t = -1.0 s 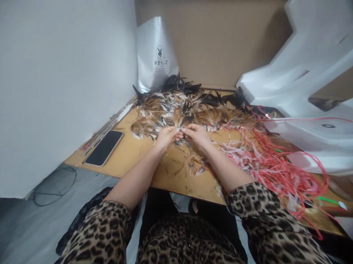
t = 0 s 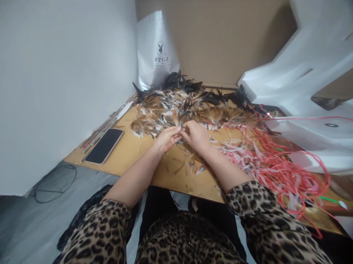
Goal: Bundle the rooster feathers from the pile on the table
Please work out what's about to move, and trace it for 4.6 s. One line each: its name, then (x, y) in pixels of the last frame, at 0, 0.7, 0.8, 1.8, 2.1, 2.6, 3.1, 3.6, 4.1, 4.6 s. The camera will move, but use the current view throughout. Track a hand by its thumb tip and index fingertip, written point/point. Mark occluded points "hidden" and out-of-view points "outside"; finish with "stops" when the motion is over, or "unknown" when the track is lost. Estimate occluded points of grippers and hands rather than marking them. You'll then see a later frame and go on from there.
right hand: (182, 132)/(183, 129) (182, 132)/(184, 130) (182, 131)/(184, 130) (189, 144)/(191, 144) (193, 139)/(192, 141) (193, 148)/(188, 146) (193, 126)/(195, 128) (191, 122)/(194, 125) (185, 126)/(189, 130) (185, 126)/(188, 129)

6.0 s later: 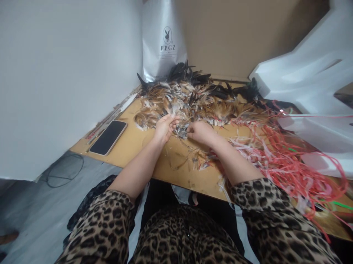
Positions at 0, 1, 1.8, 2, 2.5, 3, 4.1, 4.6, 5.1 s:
right hand: (189, 134)/(188, 134) (188, 129)/(187, 131) (182, 128)/(185, 131) (181, 130)/(184, 130) (187, 111)/(190, 113) (234, 160)/(231, 161) (184, 135)/(185, 135) (190, 127)/(193, 125) (191, 122)/(193, 123)

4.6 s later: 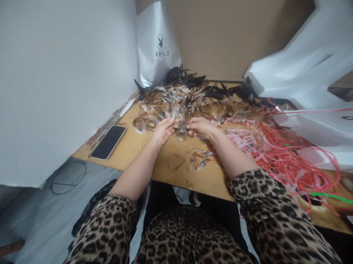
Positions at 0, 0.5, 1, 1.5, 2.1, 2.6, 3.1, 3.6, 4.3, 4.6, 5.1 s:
small bunch of brown rooster feathers: (173, 113) (173, 115) (173, 114) (176, 115) (177, 116) (180, 117) (179, 115) stops
left hand: (174, 120)/(174, 120) (175, 121)/(176, 122) (176, 121)/(176, 122) (178, 122)/(178, 123) (178, 123)/(178, 122) (180, 124)/(181, 124) (180, 124)/(179, 123) (183, 124)/(182, 126) (177, 121)/(177, 122) (177, 122)/(178, 123) (179, 124)/(180, 124)
right hand: (186, 128)/(189, 126) (188, 124)/(189, 125) (190, 129)/(191, 131) (188, 124)/(189, 125) (186, 119)/(188, 120) (182, 122)/(184, 123) (182, 121)/(185, 122) (182, 120)/(185, 122) (192, 130)/(193, 132) (192, 134)/(191, 135) (185, 120)/(189, 120)

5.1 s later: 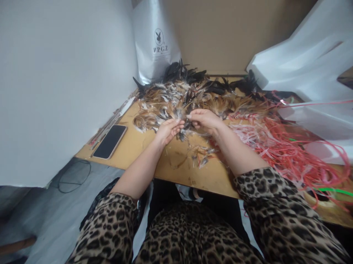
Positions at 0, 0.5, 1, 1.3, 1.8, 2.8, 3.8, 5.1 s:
left hand: (180, 121)/(181, 121) (183, 123)/(184, 123) (185, 124)/(186, 125) (185, 124)/(186, 125) (179, 119)/(180, 120) (177, 119)/(178, 119) (181, 122)/(181, 123) (174, 117)/(174, 117)
right hand: (186, 117)/(190, 117) (183, 117)/(186, 119) (182, 117)/(187, 120) (182, 117)/(187, 121) (190, 128)/(190, 129) (188, 120)/(188, 121) (183, 119)/(185, 120) (185, 123)/(185, 124)

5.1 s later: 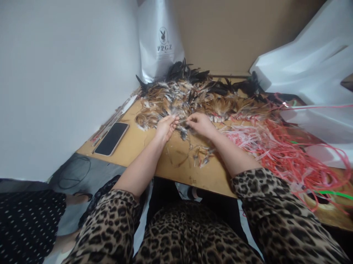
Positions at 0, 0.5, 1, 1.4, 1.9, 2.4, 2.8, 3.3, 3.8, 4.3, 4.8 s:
small bunch of brown rooster feathers: (175, 110) (176, 110) (186, 114) (188, 116) (175, 109) (179, 109) (183, 112) (182, 112) (183, 114) (172, 109) (172, 109)
left hand: (176, 116)/(177, 116) (177, 116)/(177, 116) (186, 123)/(184, 123) (188, 125)/(187, 127) (176, 115)/(175, 117) (182, 118)/(182, 119) (186, 121)/(185, 123) (186, 120)/(185, 123) (187, 122)/(186, 125) (175, 114)/(176, 115) (174, 114)/(175, 115)
right hand: (187, 123)/(186, 124) (188, 121)/(189, 123) (194, 131)/(193, 134) (194, 128)/(196, 131) (186, 116)/(188, 118) (182, 116)/(187, 119) (185, 117)/(189, 120) (183, 117)/(186, 119) (183, 118)/(187, 121) (186, 129)/(186, 131) (184, 137)/(181, 137)

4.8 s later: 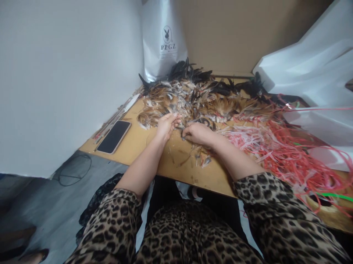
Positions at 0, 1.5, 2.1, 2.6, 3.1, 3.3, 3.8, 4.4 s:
small bunch of brown rooster feathers: (175, 109) (185, 111) (185, 111) (181, 109) (184, 110) (184, 110) (185, 111) (176, 108)
left hand: (177, 114)/(178, 114) (188, 119)/(188, 121) (188, 120)/(187, 122) (181, 116)/(182, 114) (187, 119)/(187, 120) (189, 120)/(188, 122) (189, 120)/(189, 122) (179, 114)/(180, 116)
right hand: (186, 137)/(183, 137) (193, 120)/(189, 113) (192, 121)/(188, 110) (187, 114)/(188, 115) (188, 116)/(190, 119) (188, 117)/(190, 119) (189, 118)/(191, 118) (188, 127)/(187, 128)

